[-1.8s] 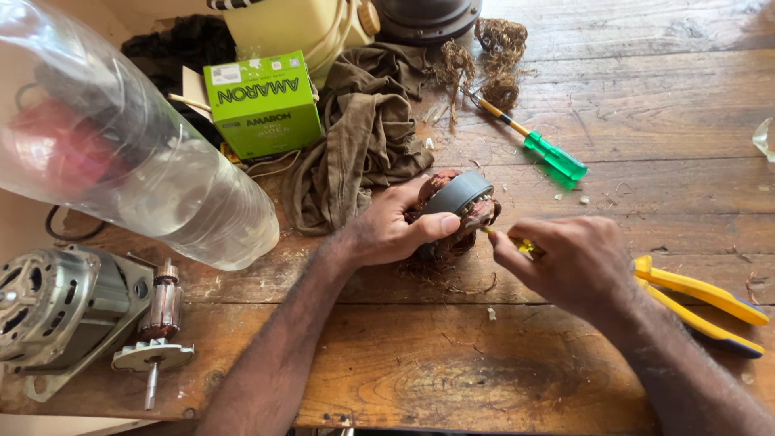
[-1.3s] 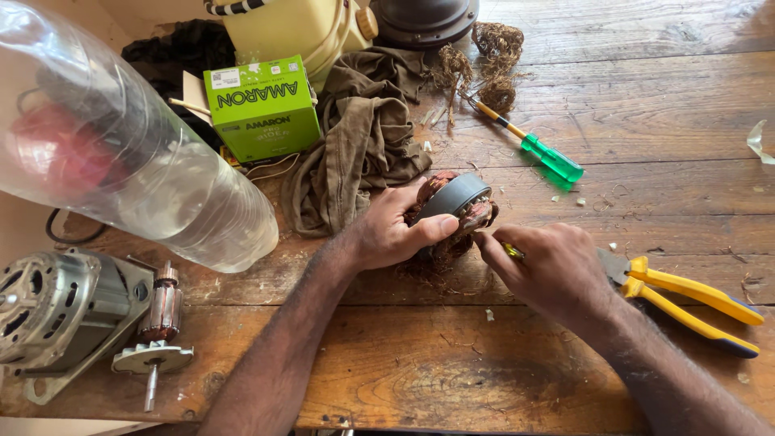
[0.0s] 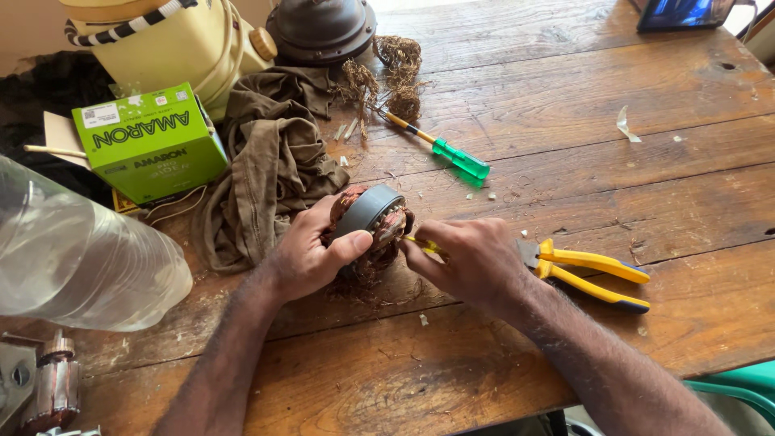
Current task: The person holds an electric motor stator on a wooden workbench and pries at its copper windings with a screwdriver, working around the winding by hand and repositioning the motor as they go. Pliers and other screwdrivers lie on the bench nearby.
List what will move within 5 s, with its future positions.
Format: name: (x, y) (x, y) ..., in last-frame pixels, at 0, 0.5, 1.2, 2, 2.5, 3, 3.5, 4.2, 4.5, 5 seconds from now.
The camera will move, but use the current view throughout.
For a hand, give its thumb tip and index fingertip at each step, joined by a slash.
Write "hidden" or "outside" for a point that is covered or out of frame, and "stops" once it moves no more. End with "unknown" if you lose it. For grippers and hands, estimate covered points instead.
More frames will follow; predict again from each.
small yellow screwdriver: (426, 246) (426, 244) (413, 259) (412, 253) (415, 254) (429, 238) (429, 240) (429, 244) (430, 245) (429, 255)
left hand: (365, 239)/(374, 198) (365, 239)/(374, 200) (370, 233)/(376, 200) (376, 229)/(377, 199) (374, 238)/(379, 206) (381, 240)/(376, 201) (382, 239)/(379, 202) (380, 242)/(375, 202) (376, 245)/(367, 196) (369, 254)/(374, 220)

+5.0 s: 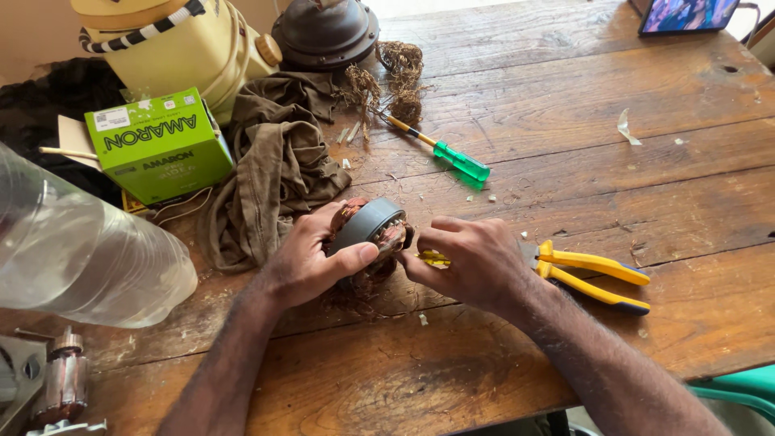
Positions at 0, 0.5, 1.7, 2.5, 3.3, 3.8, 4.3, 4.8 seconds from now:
grey motor stator with copper windings: (368, 236) (371, 235) (379, 233) (360, 228) (362, 231) (375, 229) (383, 230) (374, 226)
small yellow screwdriver: (430, 257) (448, 251) (452, 261) (425, 254) (417, 265) (430, 262) (442, 264) (431, 265)
left hand: (370, 255)/(376, 221) (371, 245)/(380, 213) (381, 246)/(392, 238) (323, 202)/(371, 194) (350, 232)/(372, 184) (378, 241)/(383, 189) (393, 250)/(387, 191) (378, 240)/(377, 185)
right hand: (405, 260)/(421, 253) (420, 258)/(447, 258) (417, 265)/(441, 269) (424, 253)/(447, 284) (413, 267)/(429, 286) (407, 261)/(430, 277) (412, 262)/(414, 255) (413, 266)/(424, 265)

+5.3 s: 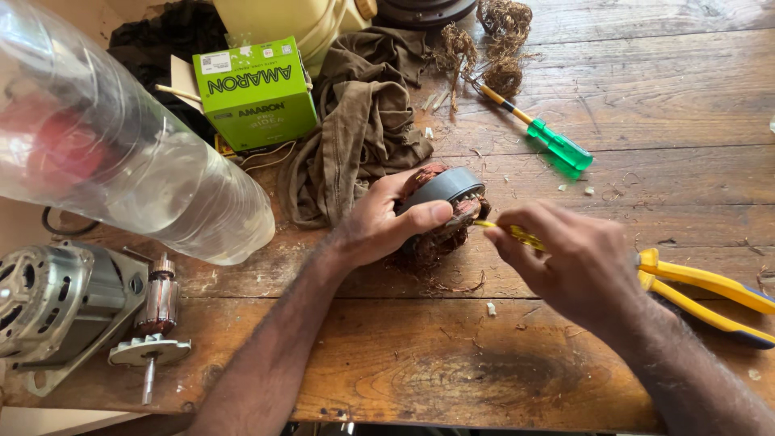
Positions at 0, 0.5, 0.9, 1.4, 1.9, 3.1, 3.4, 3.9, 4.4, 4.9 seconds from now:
small yellow screwdriver: (515, 233) (464, 253) (461, 252) (458, 251) (461, 259) (476, 257) (471, 251) (459, 271) (477, 245) (472, 246)
left hand: (441, 212)/(456, 198) (443, 197)/(459, 180) (453, 218)/(459, 193) (451, 210)/(462, 194) (451, 200)/(463, 199) (439, 203)/(446, 172) (448, 220)/(450, 176) (451, 215)/(450, 174) (445, 221)/(438, 176) (444, 228)/(437, 184)
right hand: (492, 243)/(501, 229) (488, 264)/(461, 231) (482, 254)/(472, 230) (479, 247)/(459, 220) (478, 249)/(456, 217) (467, 258)/(483, 230) (469, 255)/(473, 238) (455, 275)/(460, 259) (467, 253)/(463, 222) (450, 257)/(456, 211)

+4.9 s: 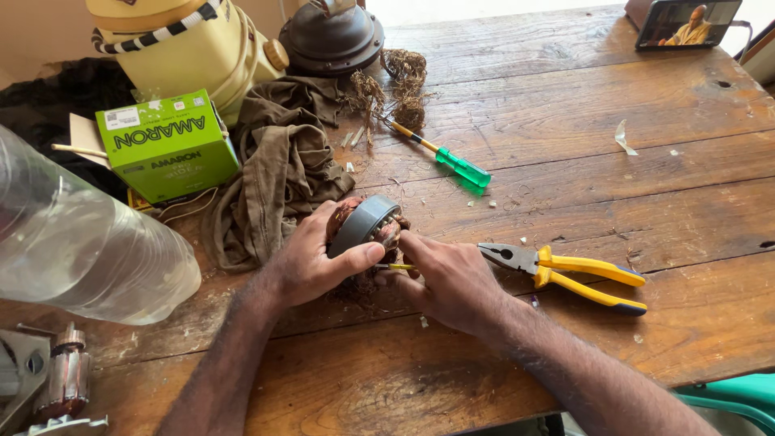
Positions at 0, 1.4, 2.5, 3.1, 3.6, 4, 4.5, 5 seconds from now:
small yellow screwdriver: (406, 266) (403, 280) (406, 281) (397, 282) (391, 287) (405, 283) (409, 248) (421, 258)
left hand: (375, 253)/(367, 212) (375, 254)/(376, 233) (367, 255)/(370, 228) (370, 253)/(371, 228) (372, 253)/(371, 230) (375, 255)/(370, 231) (373, 253)/(365, 211) (376, 260)/(367, 215)
right hand: (387, 280)/(387, 235) (394, 290)/(382, 240) (395, 290)/(381, 248) (392, 294)/(390, 257) (385, 296)/(390, 261) (384, 287)/(392, 249) (409, 259)/(408, 244) (402, 261)/(418, 258)

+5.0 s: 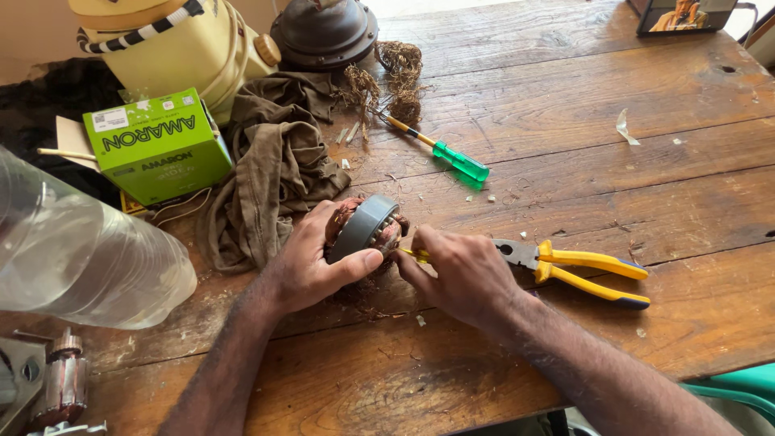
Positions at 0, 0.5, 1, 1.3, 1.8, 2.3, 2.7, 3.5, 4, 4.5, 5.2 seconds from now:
grey motor stator with copper windings: (364, 234) (364, 233) (370, 233) (375, 235) (379, 248) (370, 249) (367, 251) (381, 253) (385, 254) (379, 255) (383, 250)
small yellow screwdriver: (420, 254) (450, 236) (455, 241) (443, 252) (437, 254) (434, 262) (435, 263) (451, 262) (449, 274) (451, 261) (440, 280)
left hand: (374, 258)/(365, 212) (365, 252)/(378, 215) (374, 254)/(377, 212) (383, 265)/(385, 221) (386, 287)/(388, 223) (368, 262)/(384, 232) (355, 256)/(378, 246) (382, 276)/(396, 241) (384, 277)/(397, 240) (382, 283)/(394, 237) (398, 258)/(385, 250)
right hand: (401, 258)/(418, 254) (417, 240)/(433, 234) (422, 245)/(431, 247) (416, 256)/(421, 248) (418, 263)/(422, 254) (412, 273)/(418, 270) (407, 279)/(410, 276) (429, 278)/(452, 274) (428, 291)/(442, 284) (430, 278)/(455, 271) (415, 280)/(433, 285)

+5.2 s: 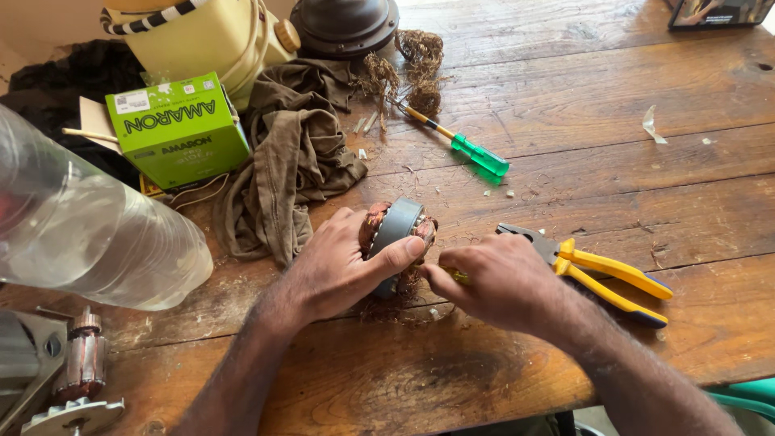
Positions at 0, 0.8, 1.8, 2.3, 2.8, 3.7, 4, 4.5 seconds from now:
small yellow screwdriver: (453, 275) (439, 257) (452, 263) (447, 274) (445, 264) (443, 262) (444, 266) (467, 244)
left hand: (414, 251)/(399, 242) (408, 221)/(390, 216) (421, 241)/(414, 222) (424, 228)/(405, 223) (414, 227)/(406, 233) (371, 223)/(395, 233) (372, 233)/(397, 234) (384, 237)/(399, 226)
right hand: (428, 274)/(445, 280) (418, 256)/(444, 267) (433, 272)/(459, 273) (429, 273)/(456, 279) (419, 258)/(431, 266) (413, 265)/(422, 259) (414, 272)/(423, 267) (437, 235)/(462, 246)

